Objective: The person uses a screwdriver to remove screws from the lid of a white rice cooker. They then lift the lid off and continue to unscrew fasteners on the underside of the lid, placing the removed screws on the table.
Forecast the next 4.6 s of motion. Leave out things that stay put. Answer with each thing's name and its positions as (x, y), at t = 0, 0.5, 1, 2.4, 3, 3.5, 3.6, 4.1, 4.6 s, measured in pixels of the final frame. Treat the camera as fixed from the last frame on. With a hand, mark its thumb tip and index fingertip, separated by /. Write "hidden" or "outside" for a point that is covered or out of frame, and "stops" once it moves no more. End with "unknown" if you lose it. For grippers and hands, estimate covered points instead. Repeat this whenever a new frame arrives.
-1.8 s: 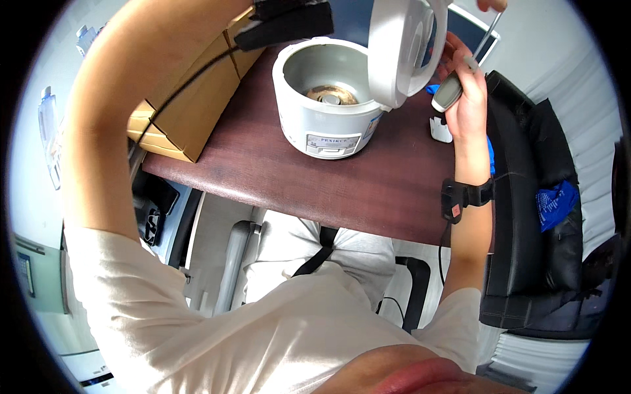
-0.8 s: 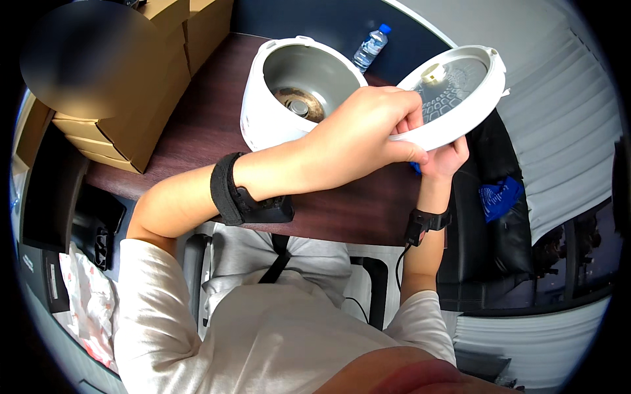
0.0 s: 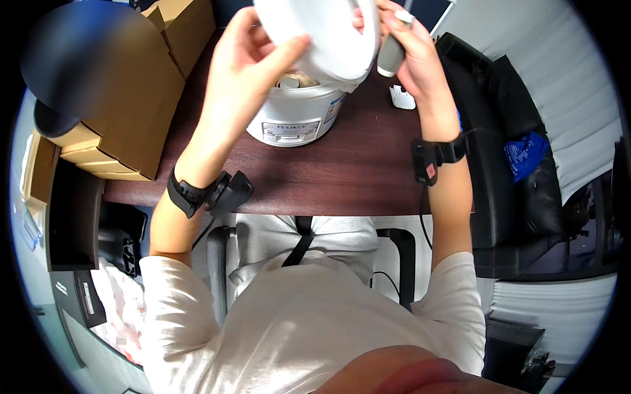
white rice cooker lid: (317, 34) (286, 35) (287, 44) (299, 52) (299, 51) (274, 50) (272, 52) stops
white rice cooker body: (295, 106) (295, 106) (295, 106) (307, 96) (308, 96) (292, 95) (289, 95) stops
gray-handled screwdriver: (396, 37) (361, 36) (345, 36) (345, 91) (343, 94) (343, 100) (347, 106) (347, 109) (341, 115)
left hand: (306, 35)/(294, 15) (224, 29)/(235, 26) (228, 50)/(218, 44) (337, 30)/(318, 22) (340, 28)/(321, 22) (297, 22)/(284, 23) (287, 23)/(273, 25) (284, 20)/(273, 23) (276, 25)/(266, 30)
right hand: (385, 14)/outside outside/(329, 0) outside/(318, 2) (325, 87)/(327, 96) (322, 89)/(325, 101) (327, 99)/(334, 103) (332, 107)/(341, 110) (331, 109)/(347, 113) (321, 117)/(343, 117)

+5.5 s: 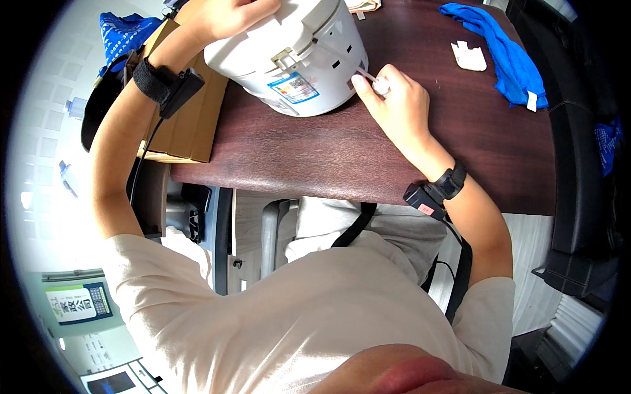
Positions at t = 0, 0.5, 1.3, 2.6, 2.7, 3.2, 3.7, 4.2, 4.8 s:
white rice cooker lid: (271, 36) (273, 38) (279, 39) (269, 38) (274, 35) (250, 23) (156, 92) (203, 120) (223, 118)
white rice cooker body: (303, 75) (302, 77) (301, 79) (277, 91) (281, 89) (253, 75) stops
gray-handled screwdriver: (379, 86) (370, 75) (374, 80) (373, 62) (375, 59) (385, 56) (466, 71) (462, 119) (437, 111)
left hand: (271, 4)/(263, 8) (276, 2)/(263, 7) (284, 2)/(270, 9) (293, 5)/(276, 11) (297, 4)/(280, 10) outside (112, 63)/(130, 55) (160, 127)/(169, 114) (191, 126)/(203, 104)
right hand: (354, 81)/(384, 91) (372, 70)/(385, 90) (376, 75)/(386, 93) (380, 68)/(427, 79) (382, 66)/(430, 73) (392, 58)/(442, 75) (458, 69)/(473, 107) (451, 117)/(461, 138) (425, 112)/(437, 130)

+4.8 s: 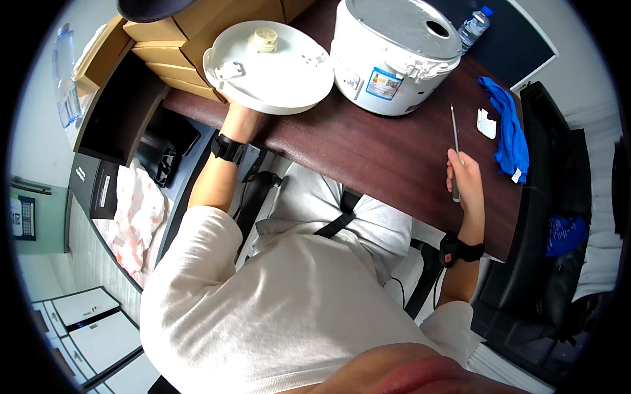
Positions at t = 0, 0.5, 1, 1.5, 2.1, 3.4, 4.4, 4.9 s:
white rice cooker lid: (269, 67) (305, 52) (306, 85) (284, 87) (345, 110) (417, 113) (415, 121) (411, 122)
white rice cooker body: (393, 57) (393, 57) (393, 57) (388, 45) (356, 38) stops
gray-handled screwdriver: (457, 154) (455, 143) (450, 122) (425, 99) (420, 72) (489, 147) (479, 136) (472, 141)
left hand: (233, 57)/(257, 42) (257, 35)/(280, 24) (251, 49)/(284, 61) (234, 89)/(252, 83) (295, 101)/(312, 95) (379, 96)/(397, 81) (383, 102)/(402, 90) (382, 101)/(400, 92)
right hand: (449, 150)/(451, 167) (447, 135)/(446, 150) (462, 106)/(446, 113) (438, 68)/(425, 81) (412, 65)/(409, 64) (494, 162)/(496, 144) (484, 145)/(487, 138) (475, 149)/(480, 147)

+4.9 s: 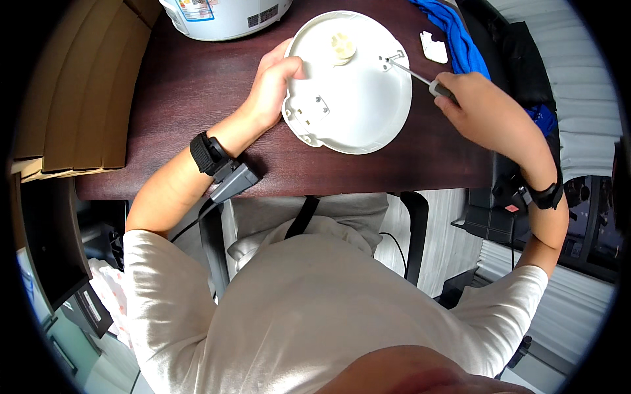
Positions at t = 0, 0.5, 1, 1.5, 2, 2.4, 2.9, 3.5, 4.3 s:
gray-handled screwdriver: (435, 88) (445, 68) (449, 64) (437, 45) (449, 56) (447, 51) (443, 52) (439, 48) (451, 62)
right hand: (441, 99)/(446, 92) (464, 78)/(453, 63) (479, 46)/(475, 57) (455, 44)/(464, 32) (465, 45)/(476, 51) (460, 41)/(478, 48) (460, 51)/(471, 46) (458, 38)/(465, 49) (476, 52)/(476, 64)

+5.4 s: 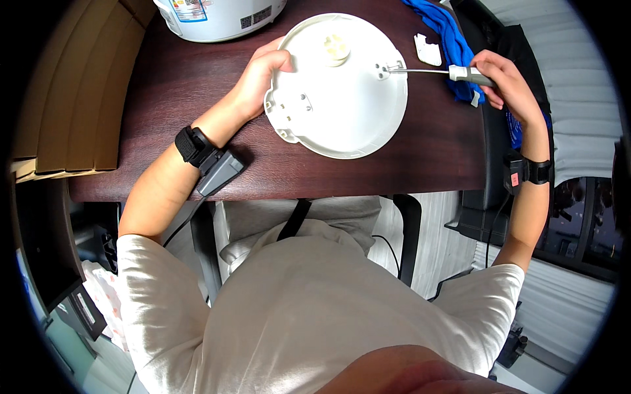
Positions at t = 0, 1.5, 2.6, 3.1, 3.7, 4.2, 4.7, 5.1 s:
gray-handled screwdriver: (453, 73) (440, 44) (445, 56) (445, 54) (436, 41) (369, 55) (376, 56) (377, 66)
left hand: (289, 66)/(313, 46) (290, 65)/(313, 47) (292, 65)/(314, 49) (291, 66)/(314, 48) (299, 32)/(291, 15) (293, 25)/(312, 33) (293, 25)/(290, 57) (301, 31)/(293, 63)
right hand: (479, 62)/(474, 71) (455, 16)/(467, 34) (459, 40)/(479, 57) (462, 55)/(464, 43) (449, 56)/(450, 46) (382, 73)/(386, 56) (390, 74)/(392, 56) (395, 74)/(384, 74)

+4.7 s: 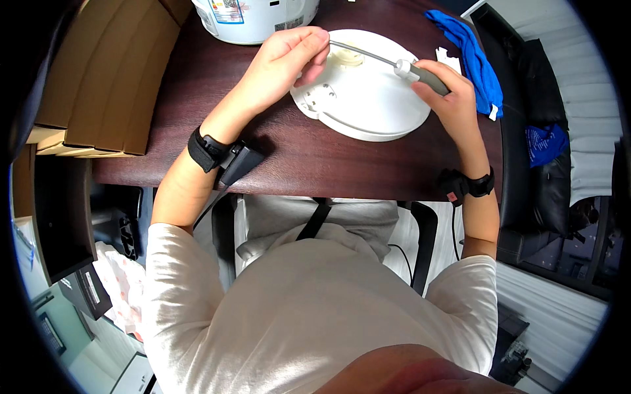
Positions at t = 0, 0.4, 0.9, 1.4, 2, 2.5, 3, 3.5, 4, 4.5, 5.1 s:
white rice cooker lid: (362, 87) (362, 87) (362, 87) (362, 90) (365, 124) (364, 85) (365, 104) (367, 104) (367, 105) (368, 106) (368, 113)
gray-handled screwdriver: (399, 67) (400, 76) (440, 68) (467, 87) (460, 121) (444, 99) (426, 90) (429, 88) (430, 87) (432, 87) (413, 66)
left hand: (324, 34)/(320, 63) (331, 40)/(323, 69) (315, 33)/(302, 23) (320, 59)/(317, 51) (342, 66)/(341, 78) (330, 58)/(334, 55) (338, 63)/(340, 62) (340, 68)/(343, 58) (341, 67)/(346, 60) (342, 67)/(346, 61) (335, 75)/(341, 74)
right hand: (412, 84)/(414, 67) (416, 84)/(406, 84) (453, 82)/(453, 70) (480, 101)/(484, 89) (469, 139)/(470, 123) (453, 121)/(448, 101) (436, 100)/(429, 94) (440, 100)/(432, 91) (443, 99)/(434, 90) (446, 99)/(438, 94) (430, 71)/(448, 88)

